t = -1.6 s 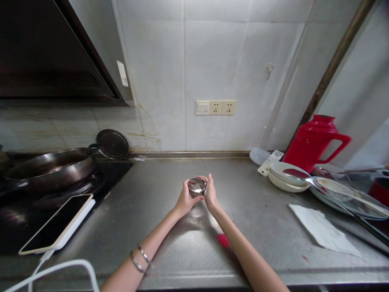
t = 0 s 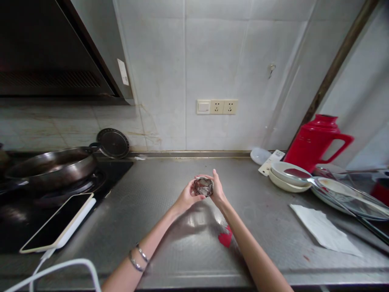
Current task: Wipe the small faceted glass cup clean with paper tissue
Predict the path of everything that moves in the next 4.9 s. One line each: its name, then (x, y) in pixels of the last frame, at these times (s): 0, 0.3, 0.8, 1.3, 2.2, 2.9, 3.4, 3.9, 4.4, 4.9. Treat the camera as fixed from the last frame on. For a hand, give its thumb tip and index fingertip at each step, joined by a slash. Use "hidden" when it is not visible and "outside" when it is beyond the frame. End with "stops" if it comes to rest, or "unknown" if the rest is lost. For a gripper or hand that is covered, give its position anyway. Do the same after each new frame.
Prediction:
small faceted glass cup: (204, 187) (199, 184) (205, 183) (200, 188) (203, 188) (191, 178) (190, 178) (188, 176) (194, 179) (218, 183)
small folded white tissue: hidden (206, 176) hidden hidden hidden (195, 188) (205, 192) (200, 199) (203, 197) (203, 197)
left hand: (205, 197)/(200, 181) (205, 194)/(195, 177) (203, 191)/(199, 177) (206, 202)/(199, 180) (208, 200)/(201, 181) (196, 188)/(186, 173) (196, 184)/(185, 173) (194, 183)/(185, 171) (197, 187)/(190, 172) (222, 195)/(214, 174)
right hand: (213, 169)/(199, 177) (210, 172)/(199, 175) (216, 169)/(204, 174) (212, 170)/(198, 178) (213, 170)/(199, 177) (198, 179)/(194, 178) (201, 182)/(201, 180) (197, 185)/(197, 186) (203, 184)/(200, 170) (222, 194)/(219, 176)

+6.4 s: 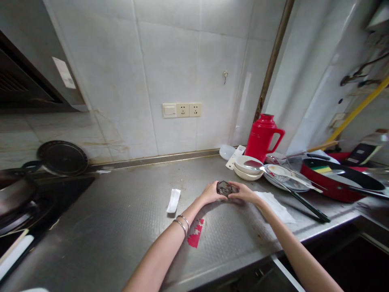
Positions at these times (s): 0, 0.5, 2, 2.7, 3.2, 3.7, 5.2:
small faceted glass cup: (226, 190) (225, 189) (221, 192) (221, 192) (221, 192) (221, 192) (170, 184)
right hand: (228, 196)/(225, 183) (228, 197)/(226, 183) (178, 201)/(177, 192) (179, 201)/(178, 193) (204, 193)/(203, 178) (232, 201)/(232, 182) (167, 196)/(171, 175)

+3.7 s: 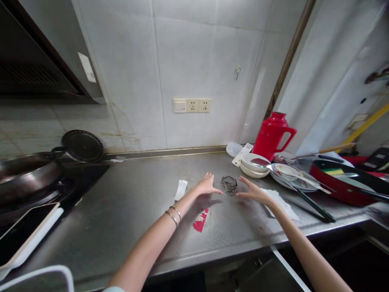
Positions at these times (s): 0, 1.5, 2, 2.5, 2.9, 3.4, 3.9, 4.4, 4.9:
small faceted glass cup: (229, 185) (179, 174) (117, 196) (116, 200) stops
left hand: (223, 196)/(215, 177) (170, 184)/(169, 169) unknown
right hand: (237, 193)/(238, 176) (178, 183)/(181, 165) (110, 209)/(118, 186) (106, 213)/(115, 195) (106, 213)/(115, 195) (126, 195)/(129, 182) (188, 184)/(185, 179) (190, 184)/(184, 180) (186, 187)/(176, 185)

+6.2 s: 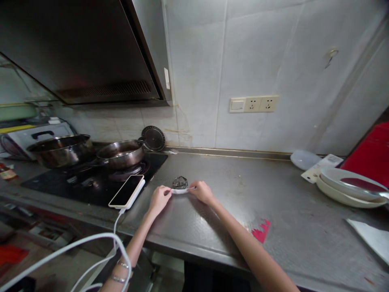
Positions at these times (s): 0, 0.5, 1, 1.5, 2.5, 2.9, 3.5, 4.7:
small faceted glass cup: (180, 184) (179, 184) (180, 184) (180, 183) (223, 178) (234, 186) (232, 189) (232, 189)
small folded white tissue: (179, 191) (179, 190) (180, 188) (180, 188) (225, 184) (236, 190) (235, 193) (235, 195)
left hand: (171, 191)/(172, 193) (180, 195)/(176, 184) (179, 190)/(178, 179) (178, 190)/(179, 180) (225, 186)/(224, 174) (236, 192)/(235, 181) (234, 194)/(236, 184) (232, 198)/(228, 180)
right hand: (189, 190)/(189, 190) (188, 186)/(187, 180) (185, 190)/(182, 182) (183, 189)/(181, 178) (232, 186)/(230, 174) (244, 194)/(242, 180) (242, 195)/(240, 182) (247, 193)/(248, 194)

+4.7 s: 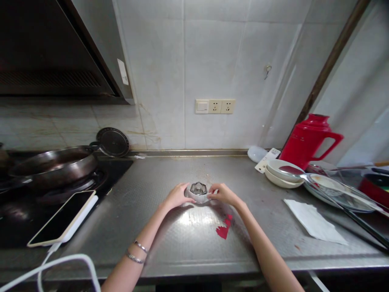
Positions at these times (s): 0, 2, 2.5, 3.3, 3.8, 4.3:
small folded white tissue: (200, 198) (201, 184) (196, 187) stops
left hand: (194, 203)/(192, 184) (203, 203)/(197, 187) (202, 202)/(195, 188) (200, 203)/(196, 187) stops
right hand: (208, 195)/(210, 196) (207, 183)/(202, 181) (202, 190)/(198, 193) (201, 194)/(196, 198) (201, 196)/(195, 195) (204, 197)/(202, 198)

